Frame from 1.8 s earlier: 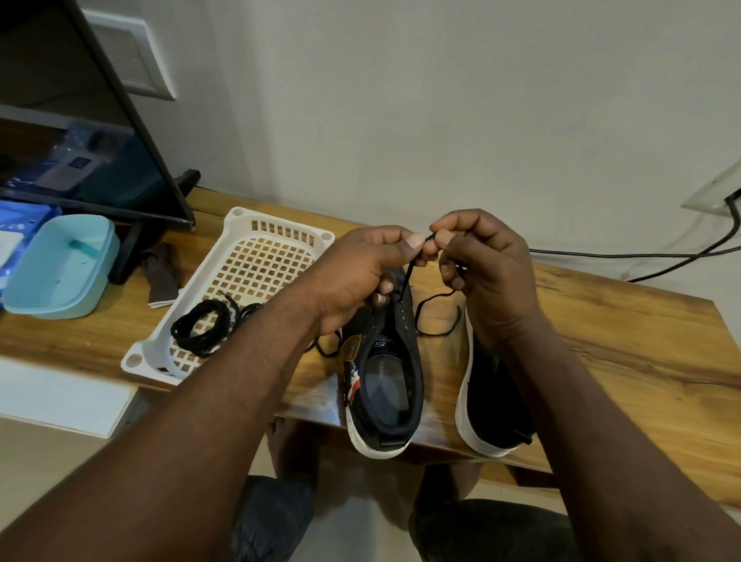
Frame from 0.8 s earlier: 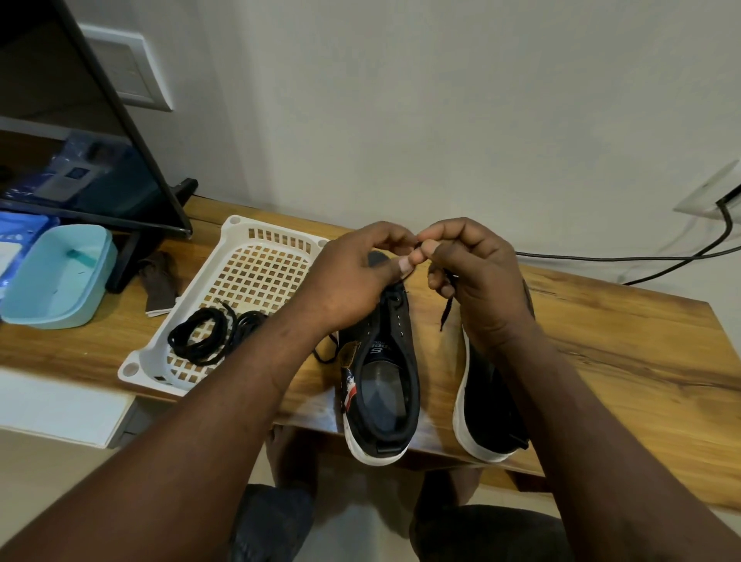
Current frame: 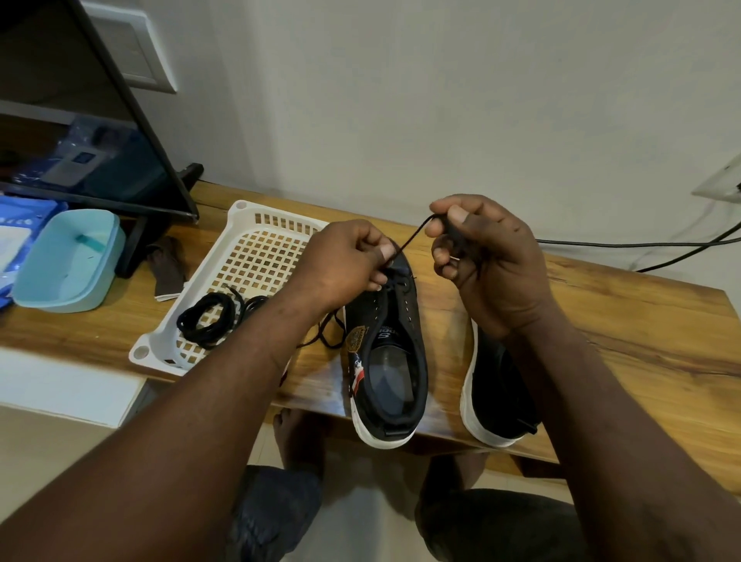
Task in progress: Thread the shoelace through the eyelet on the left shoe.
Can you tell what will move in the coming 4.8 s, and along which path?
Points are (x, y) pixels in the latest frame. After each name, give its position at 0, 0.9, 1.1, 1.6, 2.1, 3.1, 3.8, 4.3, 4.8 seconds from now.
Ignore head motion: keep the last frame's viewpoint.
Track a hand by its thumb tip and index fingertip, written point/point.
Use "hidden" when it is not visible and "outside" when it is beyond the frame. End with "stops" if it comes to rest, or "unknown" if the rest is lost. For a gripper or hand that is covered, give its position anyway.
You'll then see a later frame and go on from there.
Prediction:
black shoelace: (412, 235) (383, 281) (377, 284) (413, 248) (372, 288) (389, 288) (389, 288) (407, 278) (414, 274)
left hand: (384, 247)/(387, 253) (366, 287)/(364, 307) (353, 291)/(359, 299) (357, 291)/(368, 308) (352, 298)/(363, 302) (348, 282)/(355, 294) (357, 300)/(362, 294) (388, 294)/(392, 293) (368, 302)/(369, 299)
right hand: (455, 218)/(433, 211) (400, 267)/(401, 260) (392, 279)/(386, 276) (464, 213)/(469, 215) (385, 290)/(385, 286) (393, 296)/(405, 286) (400, 293)/(401, 284) (429, 263)/(425, 255) (437, 254)/(433, 248)

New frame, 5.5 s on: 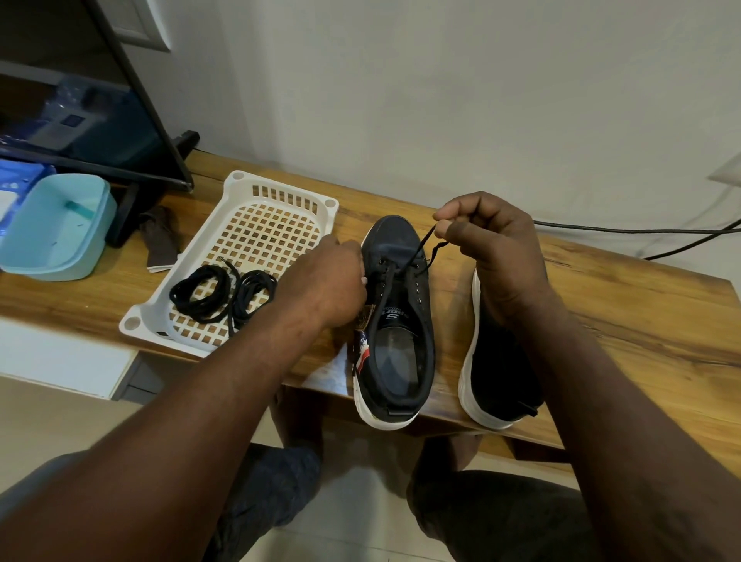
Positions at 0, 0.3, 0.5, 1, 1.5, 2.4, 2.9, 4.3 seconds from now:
black shoelace: (417, 250) (416, 250) (416, 250) (408, 257) (400, 263) (401, 262) (389, 276) (396, 273)
left hand: (361, 277)/(360, 266) (369, 278)/(385, 272) (378, 278)/(383, 281) (358, 283)/(370, 274) (333, 291)/(338, 286) (369, 279)/(379, 271) (365, 280)/(363, 290) (388, 271)/(378, 288)
right hand: (444, 229)/(440, 219) (440, 230)/(437, 219) (439, 229)/(434, 218) (423, 242)/(421, 232) (419, 262)/(412, 248) (431, 247)/(425, 246) (395, 289)/(408, 265) (425, 306)/(410, 264)

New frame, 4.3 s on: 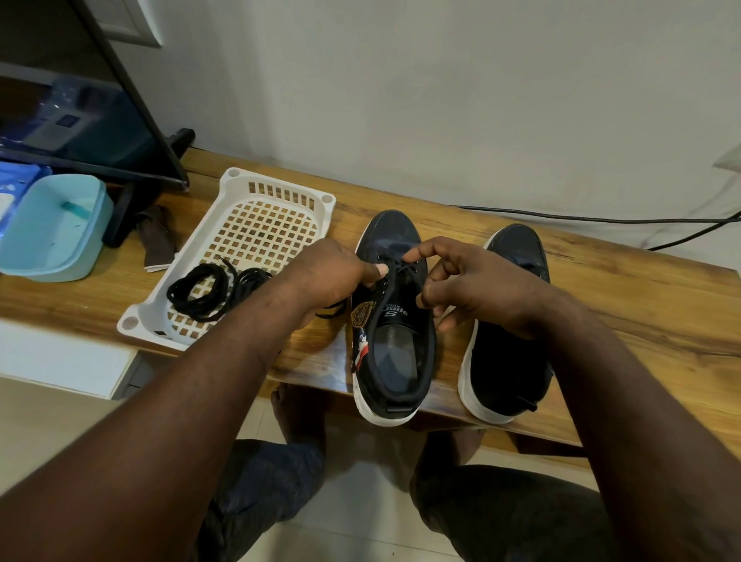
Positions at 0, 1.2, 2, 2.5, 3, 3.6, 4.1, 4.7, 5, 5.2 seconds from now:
black shoelace: (394, 269) (390, 267) (387, 269) (391, 270) (387, 269) (388, 268) (388, 261) (411, 223) (430, 230) (431, 221)
left hand: (385, 266)/(375, 284) (378, 259)/(374, 274) (375, 259)/(365, 283) (378, 271)/(369, 271) (368, 274)/(364, 274) (373, 267)/(362, 267) (374, 237)/(374, 238) (410, 195)/(419, 163) (369, 197)/(351, 195) (391, 235)/(386, 246)
right hand: (423, 301)/(407, 260) (422, 301)/(403, 261) (416, 297)/(399, 262) (405, 286)/(401, 263) (414, 269)/(394, 260) (408, 271)/(396, 262) (398, 274)/(405, 256) (413, 220)/(417, 230) (457, 202)/(455, 203) (470, 196)/(468, 196)

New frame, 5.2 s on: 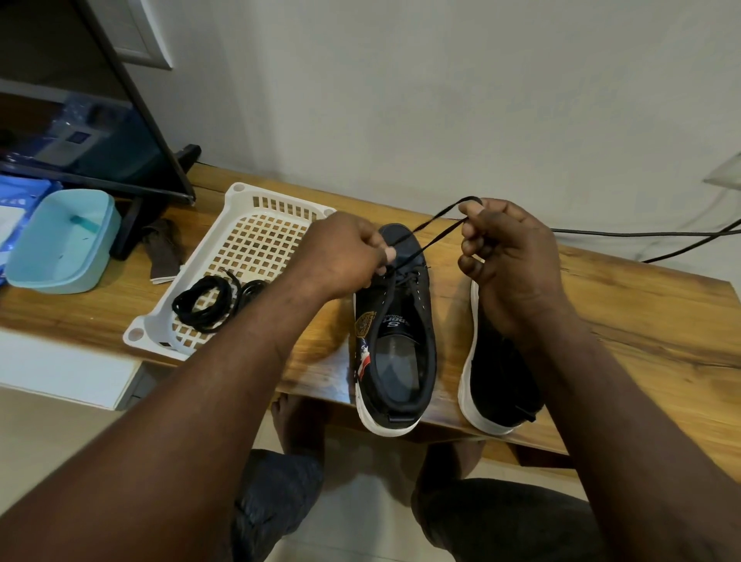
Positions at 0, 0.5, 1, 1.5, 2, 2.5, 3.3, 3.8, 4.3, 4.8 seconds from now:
black shoelace: (431, 235) (447, 226) (467, 221) (435, 258) (426, 254) (429, 235) (429, 239) (420, 232) (421, 233) (409, 234)
left hand: (391, 248)/(387, 259) (395, 257)/(410, 261) (405, 260)/(409, 270) (415, 256)/(419, 266) (411, 250)/(413, 259) (380, 248)/(390, 255) (426, 212)/(423, 224) (415, 198)/(406, 215) (414, 198)/(405, 216) (392, 194)/(390, 210)
right hand: (467, 212)/(465, 211) (502, 199)/(495, 196) (536, 190)/(530, 186) (453, 220)/(469, 218) (436, 244)/(435, 262) (490, 220)/(490, 226) (439, 247)/(433, 245) (421, 250)/(425, 251) (423, 251)/(430, 250) (422, 265)/(430, 265)

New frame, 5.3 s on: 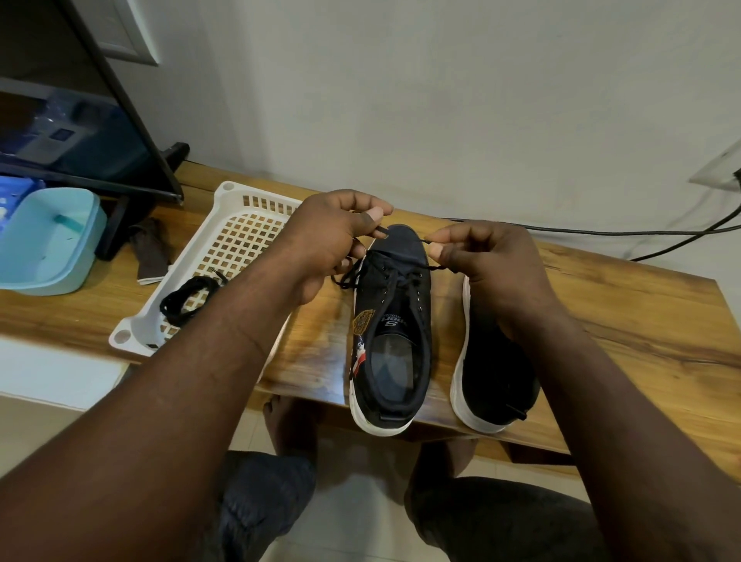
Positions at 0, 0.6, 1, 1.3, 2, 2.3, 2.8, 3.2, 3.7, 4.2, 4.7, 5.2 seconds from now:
black shoelace: (399, 255) (421, 239) (423, 243) (425, 241) (421, 227) (422, 254) (418, 261) (412, 261) (403, 219) (389, 229) (416, 241) (397, 244)
left hand: (375, 217)/(386, 215) (415, 241)/(410, 251) (410, 243)/(415, 251) (407, 246)/(415, 251) (391, 231)/(384, 239) (404, 248)/(405, 250) (413, 264)/(409, 267) (405, 248)/(403, 251) (380, 207)/(386, 214) (332, 215)/(326, 235) (417, 210)/(425, 229) (362, 245)/(345, 257)
right hand: (432, 249)/(434, 238) (436, 235)/(439, 228) (435, 236)/(440, 233) (437, 232)/(440, 230) (451, 240)/(462, 236) (443, 229)/(419, 232) (414, 245)/(405, 280) (419, 246)/(415, 262) (426, 233)/(417, 247) (444, 234)/(440, 246) (444, 233)/(435, 244) (439, 238)/(432, 249)

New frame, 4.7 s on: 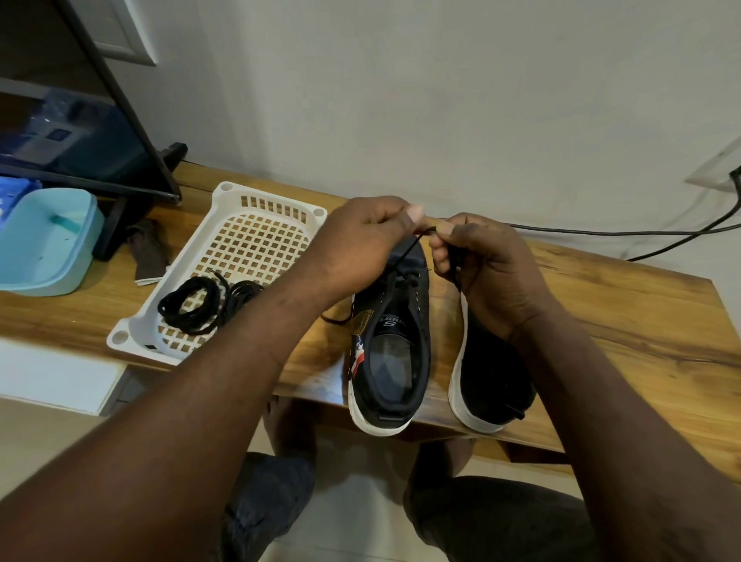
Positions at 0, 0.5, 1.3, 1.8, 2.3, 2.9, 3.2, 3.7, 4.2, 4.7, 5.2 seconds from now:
black shoelace: (415, 241) (396, 245) (397, 283) (410, 282) (401, 277) (421, 282) (398, 278) (398, 276) (397, 275) (393, 272) (388, 272)
black sneaker with white sole and side patch: (389, 331) (389, 331) (389, 331) (385, 332) (372, 328) stops
left hand: (416, 211)/(424, 229) (361, 245)/(343, 257) (390, 267)/(391, 277) (401, 272)/(399, 291) (390, 269)/(390, 287) (387, 275)/(387, 290) (385, 275)/(392, 289) (390, 270)/(386, 283) (389, 266)/(386, 277) (384, 258)/(377, 272) (383, 243)/(383, 241)
right hand: (442, 233)/(434, 244) (437, 239)/(431, 250) (397, 294)/(424, 294) (426, 294)/(420, 295) (417, 286)/(408, 287) (453, 280)/(452, 287) (403, 284)/(401, 281) (409, 285)/(406, 277) (407, 277)/(401, 271) (407, 279)/(405, 278) (420, 292)/(416, 281)

